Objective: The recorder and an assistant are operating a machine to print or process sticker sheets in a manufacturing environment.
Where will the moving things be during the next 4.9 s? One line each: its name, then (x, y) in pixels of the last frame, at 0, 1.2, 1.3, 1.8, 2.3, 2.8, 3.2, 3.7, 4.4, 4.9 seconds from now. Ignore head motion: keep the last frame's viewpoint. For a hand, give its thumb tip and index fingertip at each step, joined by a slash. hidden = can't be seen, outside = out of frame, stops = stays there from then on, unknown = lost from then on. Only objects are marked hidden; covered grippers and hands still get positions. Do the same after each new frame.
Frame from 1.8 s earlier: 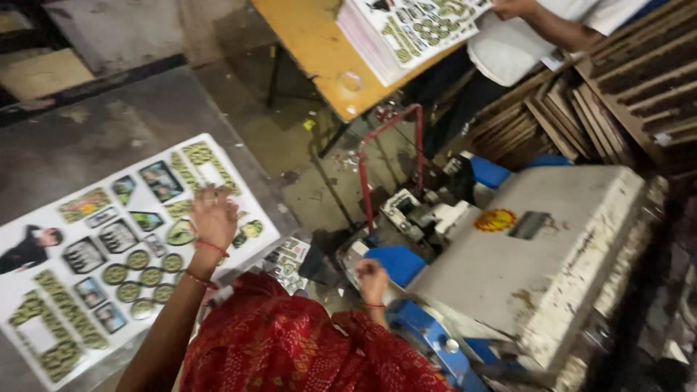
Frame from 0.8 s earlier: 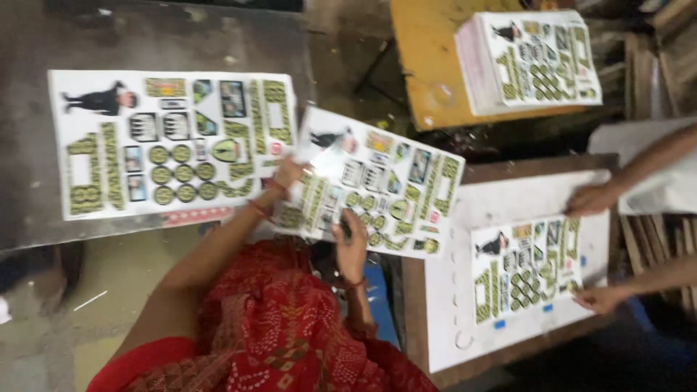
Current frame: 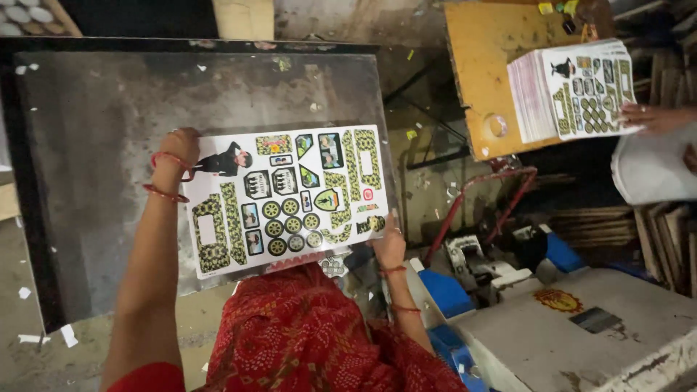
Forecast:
camouflage sticker sheet: (288, 198) (228, 177) (228, 177) (228, 177) hidden hidden hidden hidden hidden hidden
camouflage sticker sheet: hidden (610, 329) (593, 326) (385, 208) (282, 209) (290, 208) (277, 208) (277, 208) hidden hidden
camouflage sticker sheet: (590, 89) (590, 89) (590, 89) (590, 89) hidden hidden hidden (595, 330) (319, 199) (283, 214)
left hand: (196, 143)/(197, 137) (438, 274)/(441, 264) (444, 280)/(448, 270) (289, 174)/(280, 171) (171, 159)/(149, 141) (206, 144)/(200, 142) (363, 215)/(366, 198) (433, 276)/(435, 264) (241, 183)/(233, 183) (193, 161)/(193, 150)
right hand: (367, 244)/(393, 213) (562, 325)/(572, 329) (528, 292)/(545, 303) (424, 260)/(425, 249) (365, 251)/(390, 210) (375, 256)/(399, 231) (483, 323)/(479, 322) (556, 322)/(552, 329) (381, 261)/(384, 245) (362, 257)/(386, 223)

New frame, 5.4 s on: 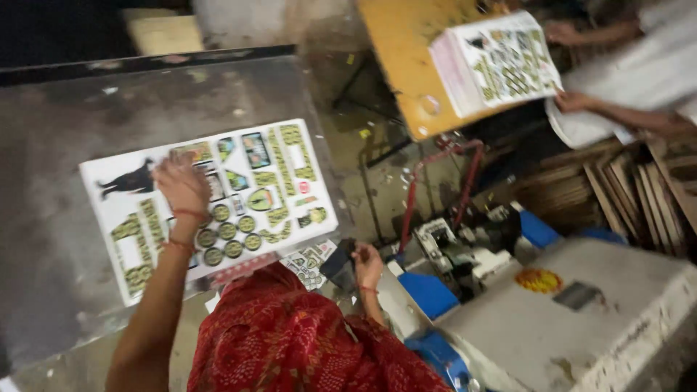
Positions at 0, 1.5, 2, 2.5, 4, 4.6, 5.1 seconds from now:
camouflage sticker sheet: hidden (242, 196) (239, 209) (232, 222) (246, 211) stops
left hand: (201, 170)/(189, 157) (162, 178)/(147, 170) (160, 197)/(150, 188) (172, 182)/(163, 182) (156, 170)/(138, 170) (381, 259)/(383, 247) (394, 261)/(398, 253)
right hand: (355, 253)/(360, 244) (325, 231)/(324, 216) unknown

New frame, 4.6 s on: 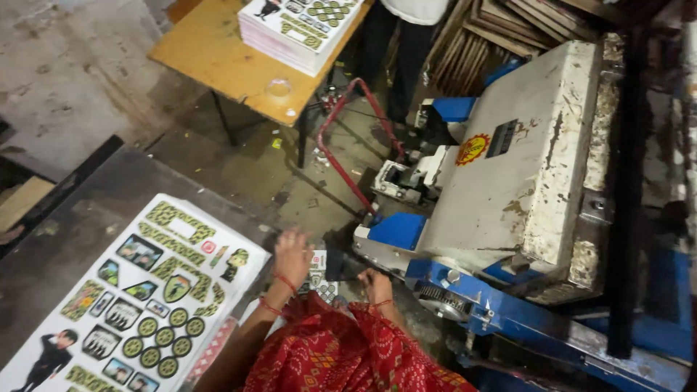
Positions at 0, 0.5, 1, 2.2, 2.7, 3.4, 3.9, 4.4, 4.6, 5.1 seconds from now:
camouflage sticker sheet: hidden hidden (522, 133) (137, 320) (133, 318) (127, 302) (127, 302) hidden hidden hidden
camouflage sticker sheet: (305, 11) (305, 11) (305, 11) (305, 11) (305, 11) (305, 11) (328, 188) (133, 304) (145, 309) (125, 317)
left hand: (308, 245)/(303, 233) (326, 236)/(327, 226) (343, 230)/(342, 222) (43, 358)/(36, 352) (89, 298)/(78, 297) (302, 212)/(299, 203) (271, 208)/(262, 211) (42, 360)/(25, 367) (43, 341)/(25, 336) (58, 313)/(44, 314)
right hand: (361, 275)/(363, 275) (421, 249)/(416, 249) (487, 165)/(496, 167) (260, 275)/(246, 227) (286, 267)/(286, 248) (548, 155)/(536, 162) (306, 227)/(304, 209) (216, 275)/(206, 248) (252, 267)/(229, 225) (260, 266)/(257, 240)

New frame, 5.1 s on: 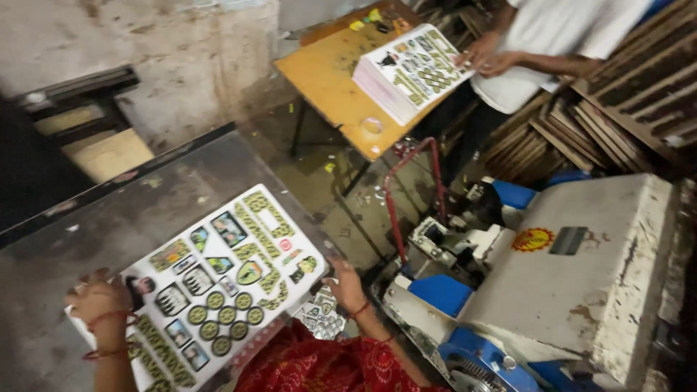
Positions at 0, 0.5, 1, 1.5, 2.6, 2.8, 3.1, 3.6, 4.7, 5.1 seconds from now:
camouflage sticker sheet: (202, 294) (208, 275) (208, 275) (208, 275) hidden hidden hidden hidden hidden hidden
camouflage sticker sheet: hidden hidden (543, 220) (241, 264) (174, 301) (171, 303) (177, 310) (180, 305) (173, 301) (173, 301)
left hand: (126, 271)/(112, 268) (337, 240)/(332, 226) (406, 254)/(402, 243) (135, 261)/(131, 264) (63, 302)/(61, 301) (56, 299)/(60, 297) (65, 298)/(57, 306) (67, 296)/(53, 295) (281, 296)/(298, 295) (317, 322)/(314, 322)
right hand: (324, 280)/(329, 255) (562, 281)/(550, 277) (459, 233)/(461, 231) (321, 258)/(319, 245) (298, 280)/(299, 249) (299, 277)/(300, 250) (295, 281)/(301, 259) (306, 273)/(303, 256) (232, 311)/(239, 309) (283, 288)/(261, 310)

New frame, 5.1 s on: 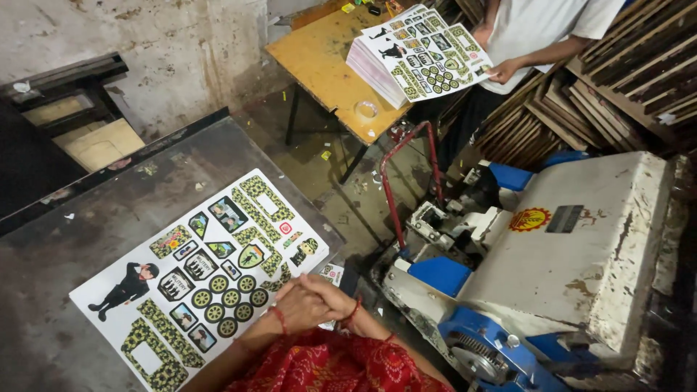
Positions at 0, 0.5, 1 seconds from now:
left hand: (333, 310)/(331, 311) (328, 253)/(318, 262) (326, 253)/(335, 251)
right hand: (303, 275)/(281, 297) (329, 263)/(308, 255) (308, 266)/(306, 251)

